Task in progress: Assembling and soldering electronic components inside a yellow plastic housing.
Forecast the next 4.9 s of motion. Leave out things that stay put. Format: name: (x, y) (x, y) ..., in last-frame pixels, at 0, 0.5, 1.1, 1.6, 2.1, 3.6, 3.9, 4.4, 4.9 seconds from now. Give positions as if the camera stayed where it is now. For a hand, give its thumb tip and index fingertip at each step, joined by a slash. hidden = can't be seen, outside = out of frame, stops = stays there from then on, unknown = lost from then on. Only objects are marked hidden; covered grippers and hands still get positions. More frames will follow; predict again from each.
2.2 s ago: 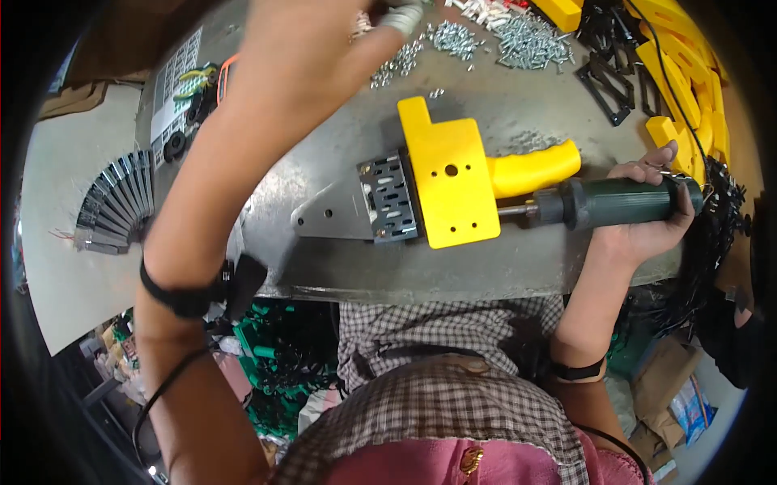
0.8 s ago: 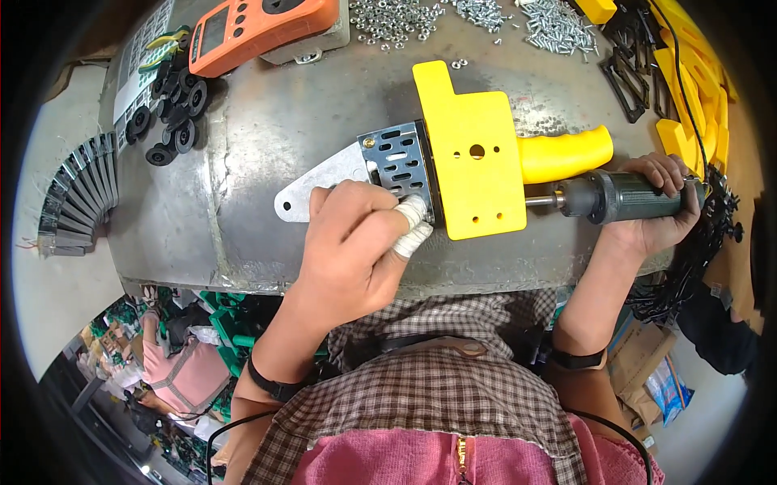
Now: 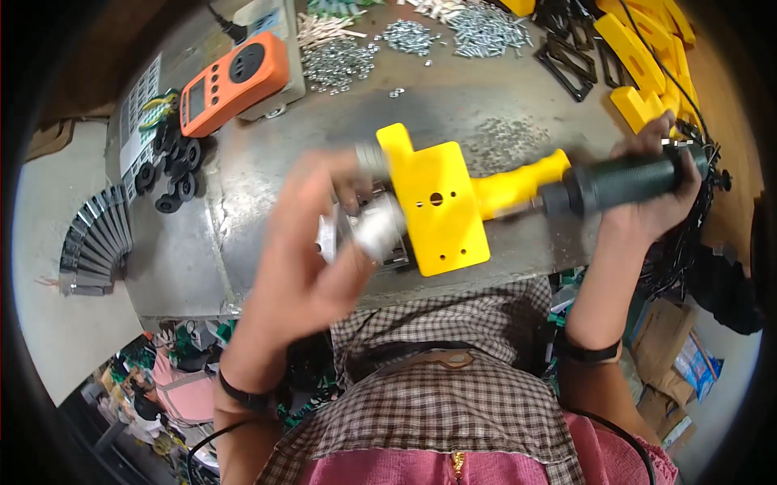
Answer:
yellow plastic housing with metal heating plate: (435, 209) (422, 224) (422, 224) (429, 221) (434, 223) (425, 218) (429, 225) (423, 228) (423, 228)
dark green electric screwdriver: (613, 184) (578, 157) (572, 149) (575, 152) (586, 154) (575, 151) (579, 157) (581, 159) (577, 145)
left hand: (381, 217)/(386, 189) (390, 105)/(387, 80) (365, 116)/(372, 105) (359, 233)/(352, 209) (354, 227)/(355, 207) (351, 199)/(358, 159) (342, 193)/(349, 158) (402, 115)/(403, 104) (412, 74)/(418, 68)
right hand: (689, 166)/(669, 120) (659, 131)/(636, 95) (653, 124)/(632, 94) (656, 125)/(638, 105) (655, 120)/(638, 101) (653, 122)/(627, 83) (660, 127)/(632, 85) (660, 136)/(637, 90) (652, 124)/(631, 92)

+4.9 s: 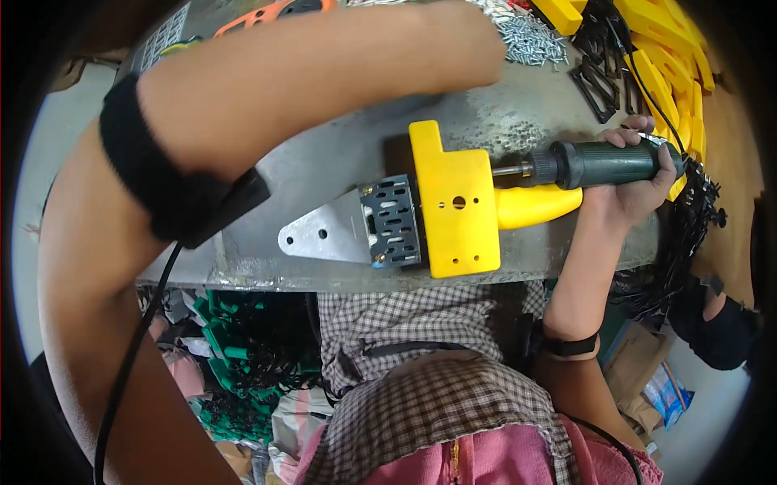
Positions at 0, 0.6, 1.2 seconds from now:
dark green electric screwdriver: (595, 164) (597, 173) (597, 182)
left hand: (452, 68)/(457, 64) (376, 212)/(377, 184) (381, 220)/(383, 201)
right hand: (666, 155)/(650, 124) (669, 163)/(655, 138) (673, 167)/(656, 142)

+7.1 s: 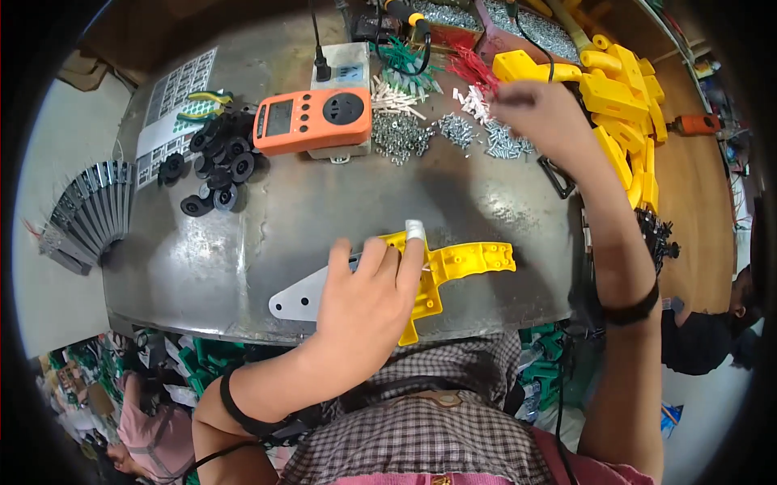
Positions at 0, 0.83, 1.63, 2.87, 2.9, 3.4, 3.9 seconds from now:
yellow plastic housing with metal heating plate: (422, 279) (393, 284) (408, 276) (393, 275) (392, 275) (412, 276) (476, 249)
red-wired indicator light: (490, 96) (410, 254) (415, 213) (380, 213) (380, 213) (380, 213) (495, 295)
green-wired indicator light: hidden hidden hidden (440, 266) (438, 261) (412, 227) (412, 227)
left hand: (391, 292)/(413, 234) (361, 245)/(347, 199) (381, 256)/(378, 217) (360, 245)/(335, 187) (359, 245)/(334, 187) (363, 321)/(357, 241) (390, 286)/(438, 263)
right hand: (492, 108)/(495, 100) (435, 256)/(428, 244) (441, 185)/(435, 183) (426, 254)/(428, 240) (425, 254)/(428, 240) (441, 229)/(436, 192) (482, 259)/(492, 210)

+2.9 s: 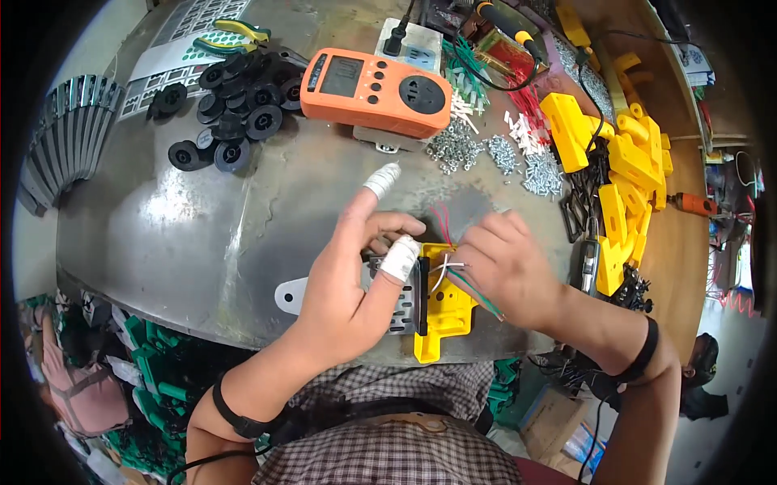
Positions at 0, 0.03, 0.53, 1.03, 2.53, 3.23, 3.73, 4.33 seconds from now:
yellow plastic housing with metal heating plate: (439, 297) (438, 297) (443, 298) (538, 289) (518, 271) (481, 314) (490, 320) (486, 315)
red-wired indicator light: (442, 226) (442, 226) (442, 226) (531, 330) (516, 258) (506, 262) (527, 257) (491, 299)
green-wired indicator light: (475, 291) (474, 285) (451, 243) (451, 243) (451, 243) (500, 273) (506, 245) (499, 279)
left hand: (400, 254)/(383, 178) (398, 254)/(382, 178) (370, 335)/(389, 246) (433, 309)/(499, 294) (504, 252)/(510, 177) (430, 352)/(462, 329) (443, 293)/(485, 253) (460, 260)/(433, 184)
right hand: (456, 273)/(462, 260) (456, 273)/(462, 260) (480, 251)/(484, 212) (519, 291)/(534, 244) (503, 257)/(552, 179) (482, 282)/(480, 269) (496, 268)/(522, 207) (485, 287)/(518, 204)

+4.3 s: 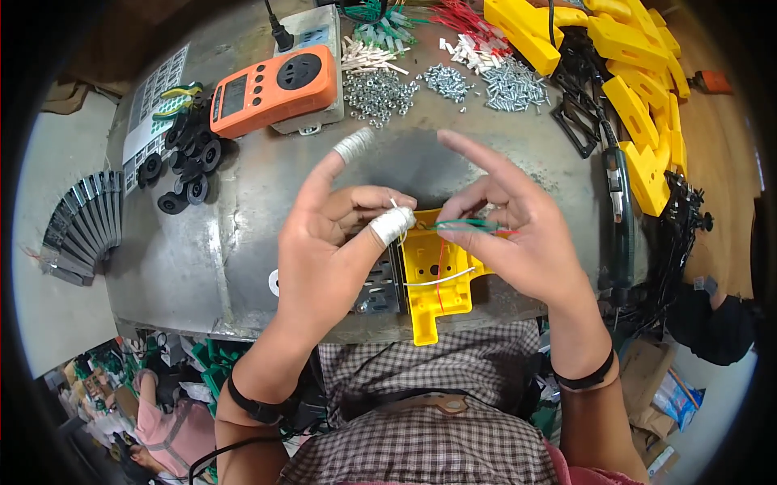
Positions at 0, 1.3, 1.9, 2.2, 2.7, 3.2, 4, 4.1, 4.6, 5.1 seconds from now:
red-wired indicator light: (442, 251) (447, 262) (447, 262) (451, 235) (423, 212) (430, 211) (439, 239) (446, 246) stops
green-wired indicator light: (465, 224) (458, 249) (436, 237) (442, 237) (417, 207) (422, 207) (454, 248) (465, 250) stops
left hand: (399, 215)/(354, 147) (421, 238)/(391, 140) (402, 215)/(365, 147) (399, 217)/(364, 152) (405, 217)/(372, 150) (412, 220)/(394, 154) (408, 230)/(391, 160) (417, 228)/(406, 157) (411, 228)/(394, 157) (420, 245)/(427, 201)
right hand: (451, 237)/(451, 129) (453, 232)/(477, 99) (478, 223)/(461, 194) (485, 247)/(468, 223) (429, 240)/(440, 233) (422, 243)/(442, 239) (456, 212)/(448, 183) (467, 217)/(448, 198) (459, 236)/(455, 206) (444, 242)/(461, 212)

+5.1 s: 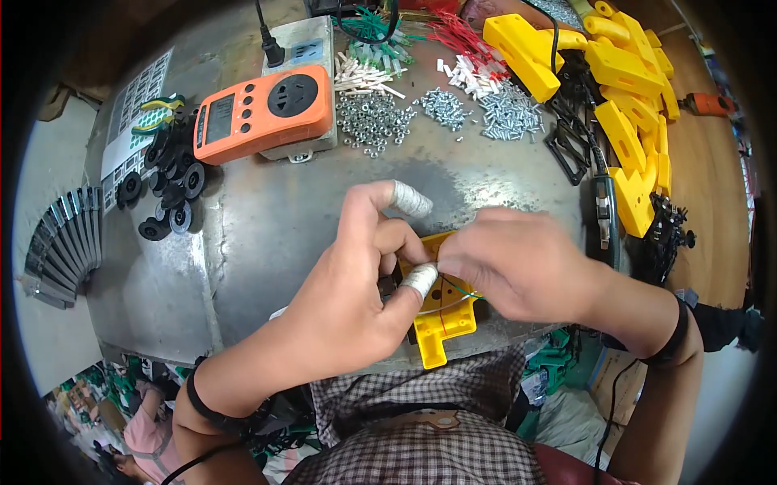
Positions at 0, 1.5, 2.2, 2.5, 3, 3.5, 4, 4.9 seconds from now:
yellow plastic housing with metal heating plate: (439, 303) (439, 303) (439, 303) (439, 303) (439, 303) (437, 297) (440, 306) (414, 279)
red-wired indicator light: (442, 285) (445, 290) (442, 281) (442, 284) (442, 274) (434, 271) (434, 271) hidden
white insulating sleeve: hidden (435, 65) (467, 248) (458, 255) (453, 248) (440, 256) (436, 256) hidden
left hand: (419, 285)/(427, 242) (420, 268)/(421, 206) (426, 270)/(410, 202) (426, 269)/(416, 199) (404, 280)/(392, 183) (422, 269)/(402, 167) (416, 276)/(410, 191) (373, 326)/(316, 239)
right hand: (444, 285)/(459, 252) (450, 73)/(445, 50) (477, 255)/(468, 235) (472, 265)/(464, 247) (457, 270)/(453, 165) (467, 253)/(492, 116) (476, 232)/(486, 133) (657, 243)/(662, 237)

